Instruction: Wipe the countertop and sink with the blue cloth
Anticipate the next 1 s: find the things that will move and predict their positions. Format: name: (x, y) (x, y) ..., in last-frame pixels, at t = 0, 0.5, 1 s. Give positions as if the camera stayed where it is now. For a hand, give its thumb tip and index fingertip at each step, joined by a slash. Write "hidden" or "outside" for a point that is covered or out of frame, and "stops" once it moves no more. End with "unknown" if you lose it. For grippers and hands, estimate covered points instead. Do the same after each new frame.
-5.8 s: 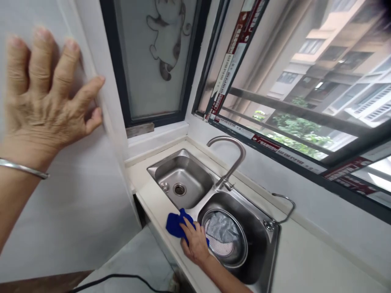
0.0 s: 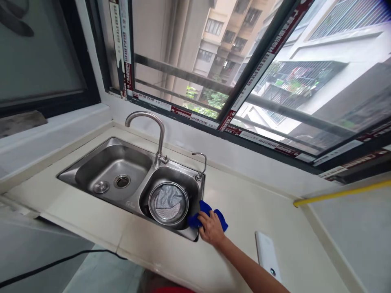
blue cloth: (208, 216) (198, 241) (143, 232)
right hand: (202, 228)/(198, 218) (191, 258)/(186, 241) (133, 251)/(127, 237)

